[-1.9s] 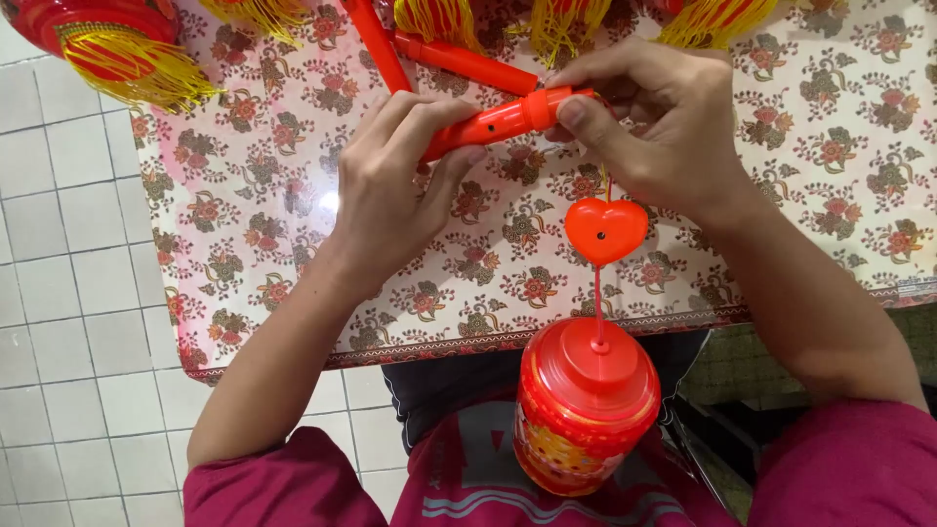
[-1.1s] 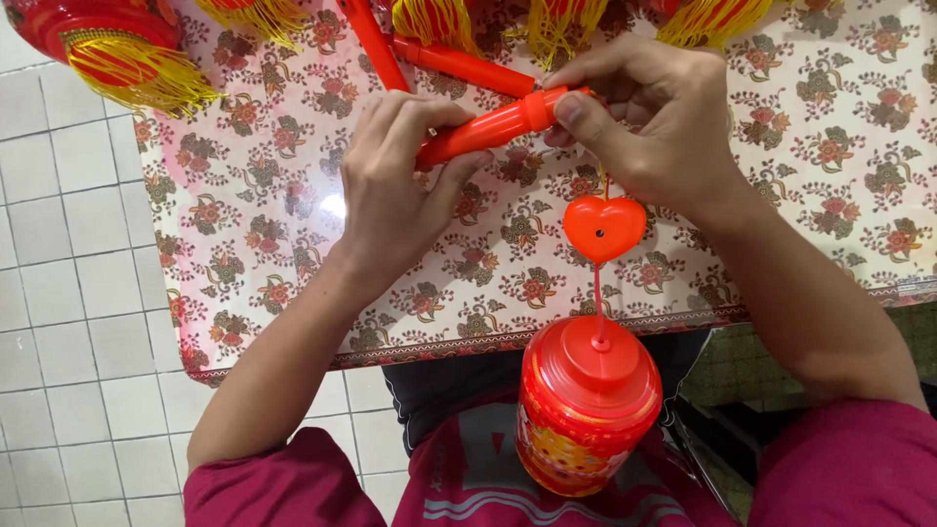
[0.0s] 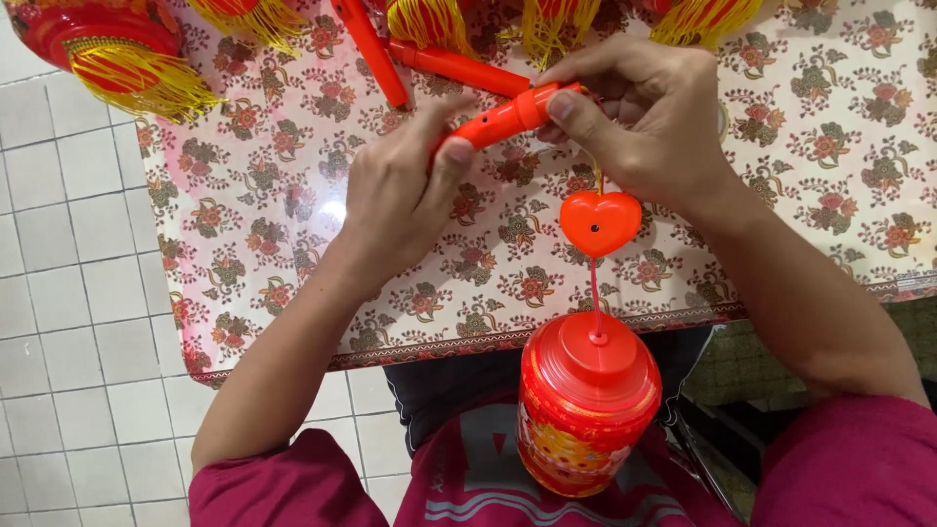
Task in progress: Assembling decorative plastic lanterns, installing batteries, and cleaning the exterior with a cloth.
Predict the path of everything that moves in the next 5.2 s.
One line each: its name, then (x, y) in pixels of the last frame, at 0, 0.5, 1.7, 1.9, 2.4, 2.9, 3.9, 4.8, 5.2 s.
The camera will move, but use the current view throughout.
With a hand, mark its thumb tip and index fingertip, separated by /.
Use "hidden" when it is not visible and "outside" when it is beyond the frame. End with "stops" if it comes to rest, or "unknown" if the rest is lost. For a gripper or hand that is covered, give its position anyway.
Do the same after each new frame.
red handle tube: (477, 130) (479, 144) (478, 143) (489, 146) (484, 148) (483, 150) (477, 157) (470, 156) (473, 140)
red handle cap: (545, 102) (540, 115) (545, 113) (543, 116) (536, 118) (532, 117) (530, 132) (531, 135) (539, 119)
left hand: (462, 145)/(472, 108) (481, 139)/(447, 162) (501, 163)/(453, 130) (478, 154)/(486, 139) (488, 162)/(492, 119) (490, 152)/(493, 139) (512, 167)/(477, 138) (483, 156)/(459, 129) (494, 147)/(463, 127)
right hand: (546, 103)/(548, 77) (546, 104)/(546, 88) (548, 104)/(549, 84) (545, 109)/(544, 84) (540, 105)/(543, 90) (538, 102)/(535, 88) (528, 123)/(531, 118) (518, 151)/(515, 118) (528, 121)/(531, 96)

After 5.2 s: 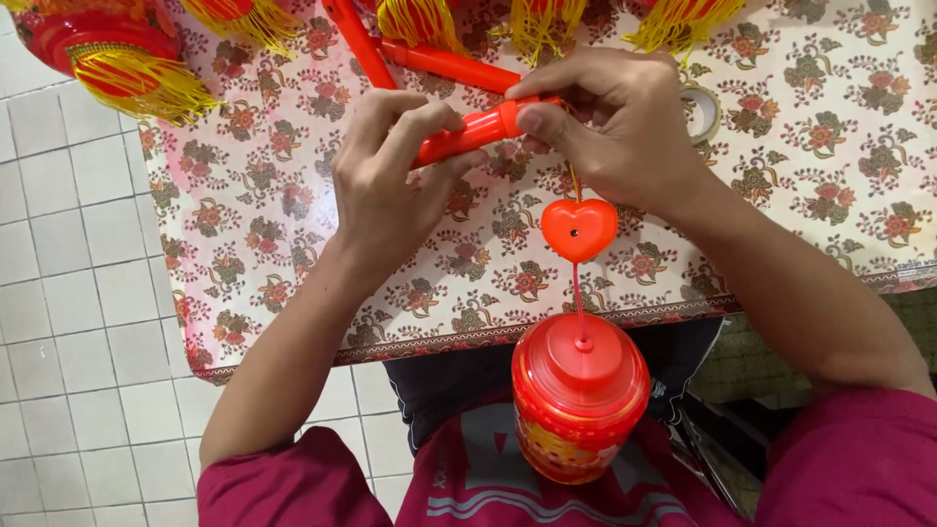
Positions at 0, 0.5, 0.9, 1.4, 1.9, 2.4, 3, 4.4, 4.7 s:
red printed plastic lantern: (580, 398) (577, 401) (580, 402) (575, 402) (576, 403) (582, 402) (582, 404) (579, 407) (551, 404)
red handle tube: (460, 136) (462, 143) (458, 133) (469, 141) (465, 132) (473, 132) (454, 136) (421, 143) (382, 139)
red handle cap: (524, 114) (520, 115) (523, 109) (525, 108) (525, 106) (524, 109) (521, 112) (536, 88) (467, 136)
blue and white battery: hidden hidden hidden hidden hidden hidden hidden (423, 102) (349, 105)
left hand: (482, 143)/(449, 124) (444, 130)/(460, 116) (472, 138)/(444, 118) (447, 139)/(474, 110) (466, 138)/(468, 104) (456, 143)/(461, 108) (476, 155)/(445, 120) (470, 193)/(448, 172) (480, 161)/(441, 137)
right hand: (513, 116)/(515, 92) (507, 126)/(507, 93) (521, 108)/(517, 85) (520, 111)/(516, 81) (519, 112)/(516, 80) (518, 113)/(515, 80) (515, 123)/(512, 87) (531, 101)/(538, 64) (478, 151)/(496, 136)

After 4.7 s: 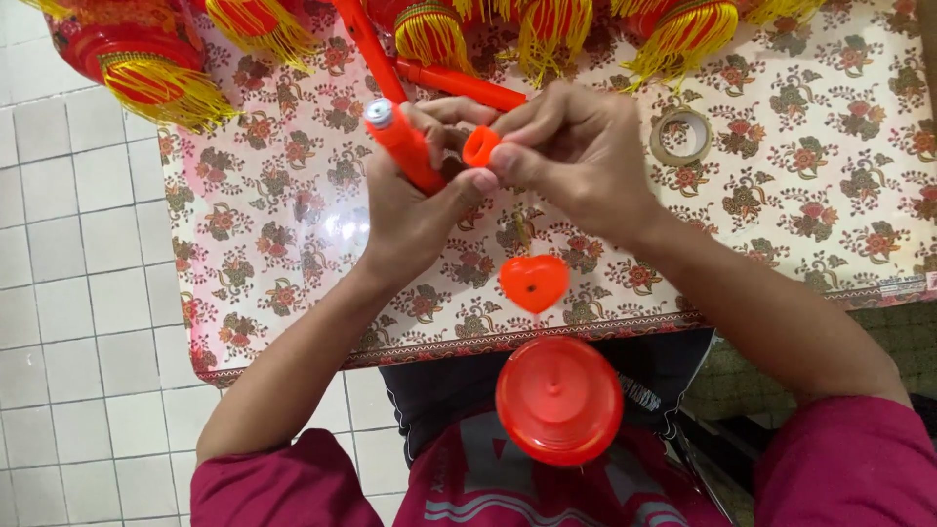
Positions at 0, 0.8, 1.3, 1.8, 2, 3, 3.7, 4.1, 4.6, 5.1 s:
red printed plastic lantern: (558, 400) (526, 422) (531, 415) (519, 424) (514, 425) (418, 316) (451, 320) (429, 320) (413, 330) (422, 334)
red handle tube: (404, 146) (459, 160) (434, 159) (432, 151) (468, 155) (534, 84) (424, 78) (395, 92) (366, 92) (457, 109)
red handle cap: (482, 146) (469, 142) (461, 139) hidden hidden (506, 13) (477, 52) (463, 82) (464, 99) (550, 62)
blue and white battery: (379, 113) (478, 143) (676, 135) (675, 127) (674, 128) (668, 136) (668, 136) (668, 136) hidden hidden
blue and white battery: hidden hidden hidden hidden hidden (611, 89) (721, 141) (685, 140) hidden hidden
left hand: (495, 169)/(458, 146) (470, 155)/(467, 142) (471, 144)/(449, 145) (467, 143)/(451, 128) (442, 149)/(452, 138) (525, 43)/(503, 45) (461, 70)/(471, 96) (447, 90)/(456, 97) (457, 104)/(437, 126) (501, 162)/(442, 85)
right hand: (492, 160)/(509, 147) (466, 164)/(472, 123) (671, 123)/(690, 113) (662, 167)/(673, 140) (578, 179)/(574, 140) (595, 81)/(570, 70) (695, 151)/(716, 135) (664, 186)/(676, 137) (469, 127)/(477, 85) (570, 72)/(566, 45)

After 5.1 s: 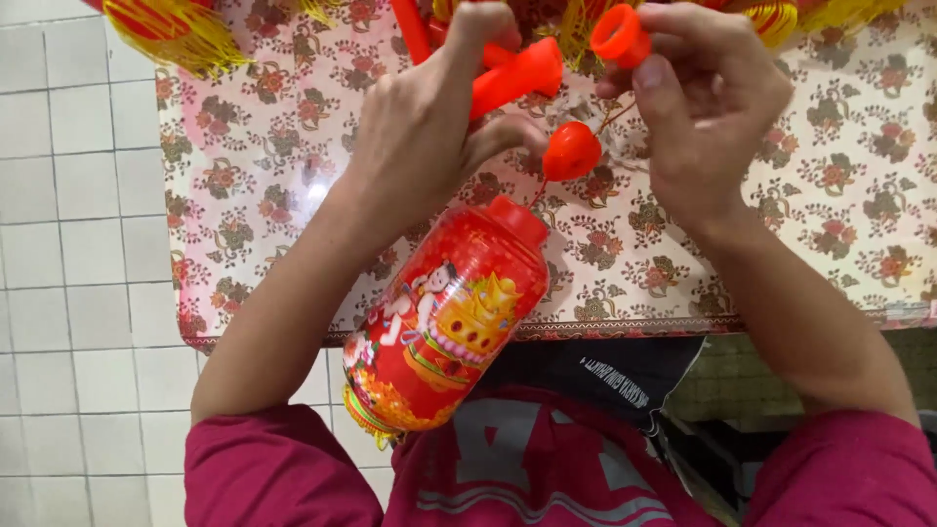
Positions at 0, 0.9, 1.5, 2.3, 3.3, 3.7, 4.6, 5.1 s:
red handle tube: (512, 79) (516, 111) (504, 127) (503, 101) (512, 74) (518, 77) (532, 83) (549, 44)
red handle cap: (621, 37) (577, 107) (573, 131) (600, 96) (618, 83) (634, 74) (617, 78) (647, 62)
left hand: (554, 142)/(497, 51) (553, 134)/(489, 101) (542, 109)/(546, 83) (538, 118)/(477, 97) (515, 76)/(481, 54) (532, 99)/(491, 47) (519, 67)/(492, 77) (538, 314)/(530, 127)
right hand: (643, 50)/(641, 19) (551, 136)/(568, 82) (567, 142)/(572, 110) (584, 117)/(600, 80) (600, 103)/(619, 61) (630, 99)/(633, 55) (610, 89)/(620, 53) (637, 49)/(644, 36)

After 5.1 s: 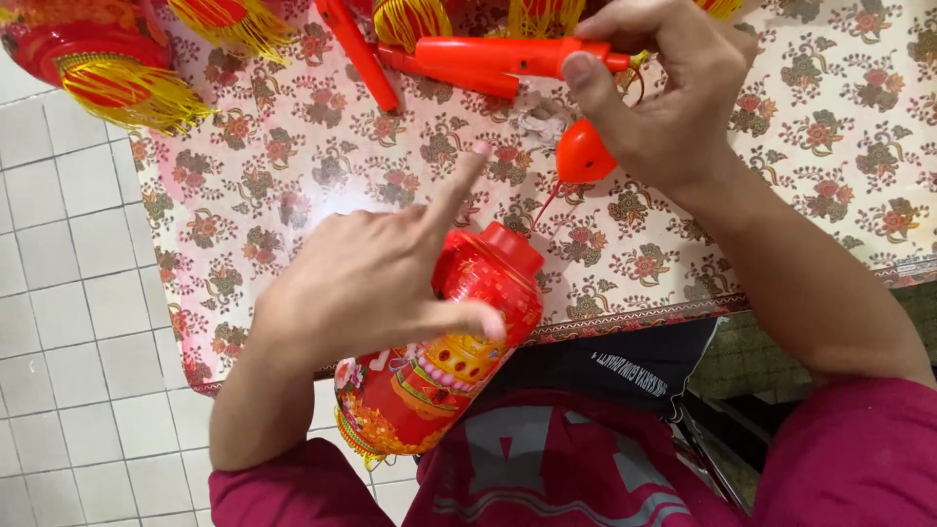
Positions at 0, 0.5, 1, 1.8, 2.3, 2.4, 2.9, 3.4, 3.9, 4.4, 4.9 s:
red printed plastic lantern: (436, 344) (429, 259) (491, 254) (431, 162) (476, 149) (477, 151) (496, 167) (454, 129) (521, 185) (485, 157) (492, 168)
red handle tube: (490, 56) (478, 114) (512, 117) hidden hidden hidden hidden (557, 174) stops
red handle cap: (591, 59) (564, 84) (584, 85) hidden hidden hidden hidden hidden hidden hidden hidden
crumpled white cloth: (540, 120) hidden hidden hidden (440, 241) (565, 236) (585, 63) (423, 275) (602, 30) (574, 75) (582, 82)
left hand: (513, 330)/(488, 139) (483, 319)/(463, 93) (528, 337)/(514, 136) (324, 144)/(351, 29) (396, 161)/(392, 17) (400, 163)/(386, 17) (409, 161)/(428, 19) (409, 170)/(394, 17) (453, 211)/(463, 46) (435, 156)/(455, 55) (428, 154)/(485, 116)
right hand: (577, 48)/(585, 33) (549, 75)/(552, 63) (590, 109)/(608, 42) (545, 109)/(531, 105) (471, 339)/(434, 306) (456, 323)/(429, 324) (543, 275)/(590, 106) (473, 355)/(421, 310) (599, 215)/(640, 8) (485, 293)/(480, 169) (531, 268)/(523, 138)

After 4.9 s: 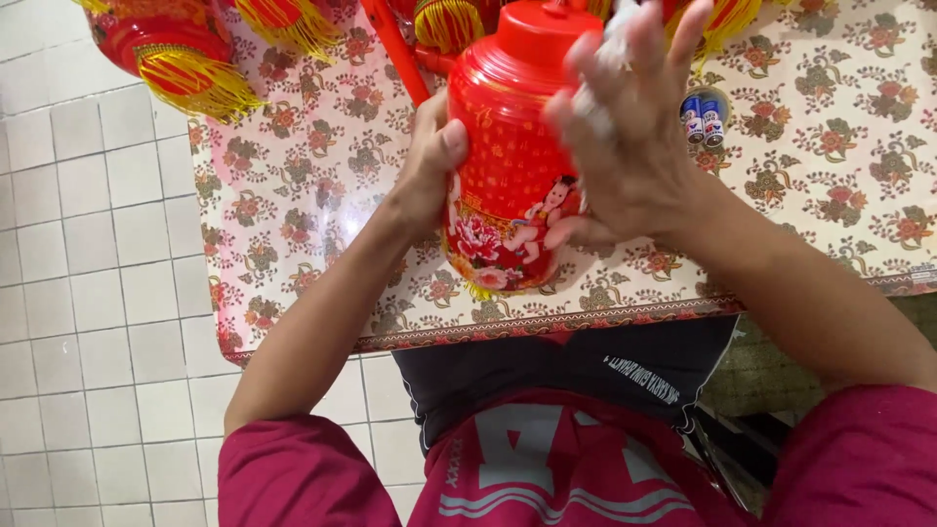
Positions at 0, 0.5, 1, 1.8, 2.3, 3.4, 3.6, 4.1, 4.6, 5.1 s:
red printed plastic lantern: (518, 151) (521, 149) (517, 139) (485, 104) (529, 139) (531, 146) (540, 138) (520, 123) (537, 179) (549, 190)
crumpled white cloth: (603, 73) (587, 145) (543, 146) (502, 189) (593, 158) (610, 139) (617, 128) (508, 209) (608, 206) (596, 179)
left hand: (462, 130)/(513, 107) (489, 153)/(498, 37) (452, 132)/(499, 76) (437, 98)/(475, 69) (474, 134)/(492, 40) (464, 139)/(536, 108) (474, 116)/(526, 75) (449, 117)/(516, 91) (520, 197)/(555, 84) (574, 219)/(548, 61)
right hand: (549, 248)/(547, 122) (539, 229)/(569, 60) (518, 293)/(473, 224) (493, 308)/(452, 256) (559, 247)/(604, 97) (578, 240)/(625, 101) (581, 215)/(641, 62) (486, 260)/(451, 288) (588, 253)/(546, 134) (560, 241)/(542, 99)

